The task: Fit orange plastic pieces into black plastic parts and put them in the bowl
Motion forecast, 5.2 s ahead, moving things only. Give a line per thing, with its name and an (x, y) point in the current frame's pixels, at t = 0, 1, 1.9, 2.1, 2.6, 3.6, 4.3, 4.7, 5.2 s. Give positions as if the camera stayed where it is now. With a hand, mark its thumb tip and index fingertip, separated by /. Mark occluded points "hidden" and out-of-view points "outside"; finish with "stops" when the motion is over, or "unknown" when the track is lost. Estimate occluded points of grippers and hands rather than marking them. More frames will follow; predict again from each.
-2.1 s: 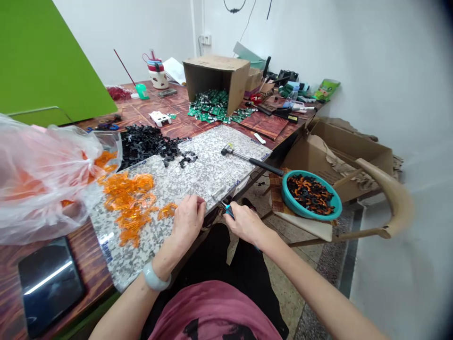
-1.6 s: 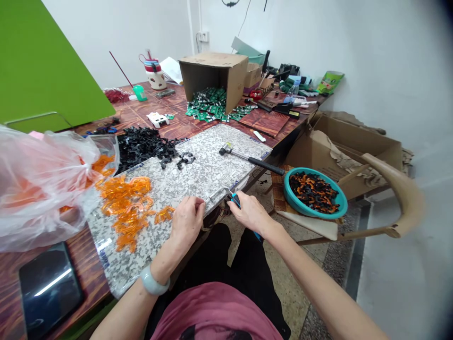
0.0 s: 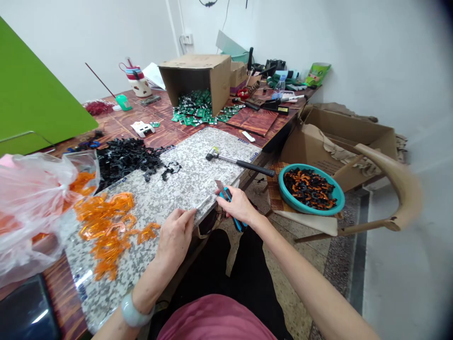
blue and black utility knife: (229, 202) (225, 204) (226, 204) (227, 206) (211, 220) (206, 217) (222, 223) (228, 215) (219, 193)
left hand: (192, 216)/(197, 212) (192, 214)/(196, 212) (191, 214)/(196, 212) (191, 214)/(195, 213) (189, 216)/(194, 213) (189, 224)/(191, 227) (186, 223)/(190, 226) (187, 220)/(191, 222) (193, 217)/(199, 219)
right hand: (218, 199)/(215, 195) (214, 203)/(210, 197) (216, 201)/(212, 197) (215, 202)/(216, 205) (206, 223)/(210, 221) (205, 222)/(211, 220) (213, 221)/(218, 221) (218, 213)/(223, 216) (216, 196)/(216, 196)

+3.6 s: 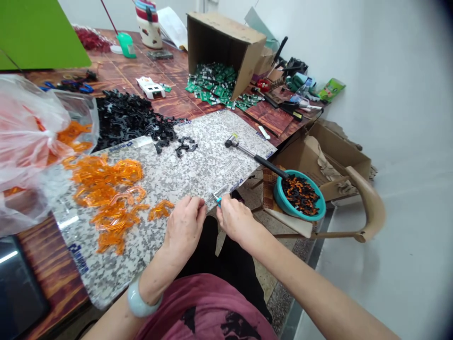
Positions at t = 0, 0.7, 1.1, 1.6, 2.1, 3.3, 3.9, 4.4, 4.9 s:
blue and black utility knife: (219, 202) (236, 212) (242, 205) (236, 181) (245, 168) (243, 193) (244, 198) (225, 204) (220, 202)
left hand: (205, 206)/(205, 209) (204, 205)/(206, 208) (205, 202)/(207, 205) (212, 201)/(214, 203) (211, 198)/(213, 199) stops
right hand: (220, 207)/(223, 206) (229, 208)/(231, 209) (235, 201)/(236, 205) (234, 184)/(233, 184) (242, 172)/(240, 172) (233, 188)/(227, 183) (234, 193)/(233, 197) (224, 208)/(225, 206) (223, 208)/(224, 206)

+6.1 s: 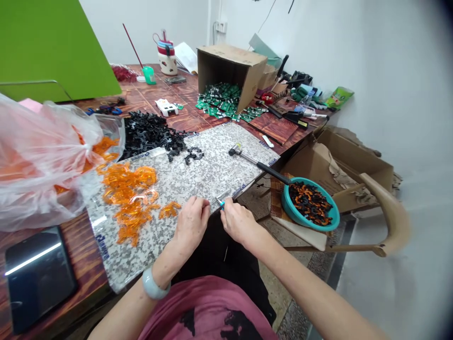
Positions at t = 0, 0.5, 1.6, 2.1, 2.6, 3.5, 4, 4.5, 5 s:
blue and black utility knife: (222, 204) (239, 212) (250, 171) (261, 177) (258, 178) (253, 182) (249, 184) (249, 183) (254, 191)
left hand: (207, 205)/(210, 208) (209, 204)/(211, 207) (213, 206)/(218, 200) (216, 199)/(216, 199) stops
right hand: (224, 212)/(226, 211) (234, 214)/(237, 216) (251, 177)/(248, 177) (256, 175)/(253, 175) (251, 174)/(250, 175) (239, 180)/(247, 177) (234, 182)/(246, 174) (235, 181)/(247, 174) (239, 185)/(250, 179)

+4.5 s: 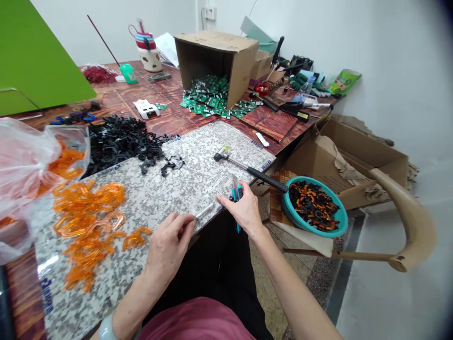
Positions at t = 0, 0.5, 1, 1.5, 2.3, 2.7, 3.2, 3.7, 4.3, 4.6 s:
blue and black utility knife: (236, 196) (242, 206) (241, 219) (236, 220) (230, 217) (229, 216) (230, 217) (211, 228) (206, 229) (206, 228)
left hand: (194, 222)/(196, 221) (193, 223)/(195, 222) (192, 222)/(195, 224) (191, 229)/(196, 224) (190, 225)/(195, 219) (189, 226)/(195, 219) (188, 225)/(192, 220) (186, 225)/(192, 222) (187, 226)/(192, 223) (187, 231)/(191, 225)
right hand: (219, 196)/(235, 184) (224, 201)/(238, 190) (226, 209)/(232, 206) (224, 212)/(227, 211) (220, 210)/(218, 205) (220, 211)/(218, 203) (219, 210)/(219, 207) (207, 233)/(210, 234) stops

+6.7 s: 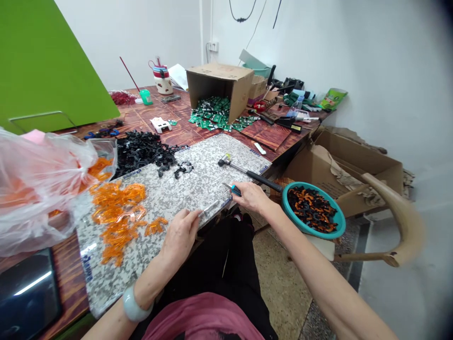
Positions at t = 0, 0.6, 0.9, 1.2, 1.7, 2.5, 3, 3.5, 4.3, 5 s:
blue and black utility knife: (236, 191) (236, 207) (234, 208) (232, 209) (231, 209) (233, 209) (232, 213) (229, 212) (218, 218) (213, 220)
right hand: (234, 194)/(234, 195) (228, 204)/(226, 205) (226, 205)/(223, 203) (224, 207)/(220, 203) (223, 208)/(219, 206) (225, 207)/(222, 204) (223, 208)/(226, 213) (221, 208)/(218, 204) (214, 219)/(216, 221) (213, 227)/(216, 225)

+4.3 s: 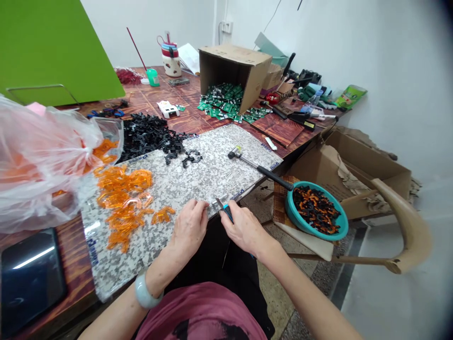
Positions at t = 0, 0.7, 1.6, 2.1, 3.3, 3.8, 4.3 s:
blue and black utility knife: (228, 212) (222, 213) (221, 216) (238, 219) (249, 142) (249, 146) (255, 148)
left hand: (204, 210)/(210, 210) (204, 211)/(209, 210) (205, 209)/(208, 210) (206, 210)/(208, 212) (195, 245)/(202, 249) (208, 221)/(210, 209) (212, 217)/(212, 206)
right hand: (223, 213)/(224, 214) (221, 220)/(224, 218) (223, 224)/(224, 220) (230, 217)/(233, 222) (245, 145)/(246, 137) (247, 143)/(245, 138) (232, 196)/(228, 194)

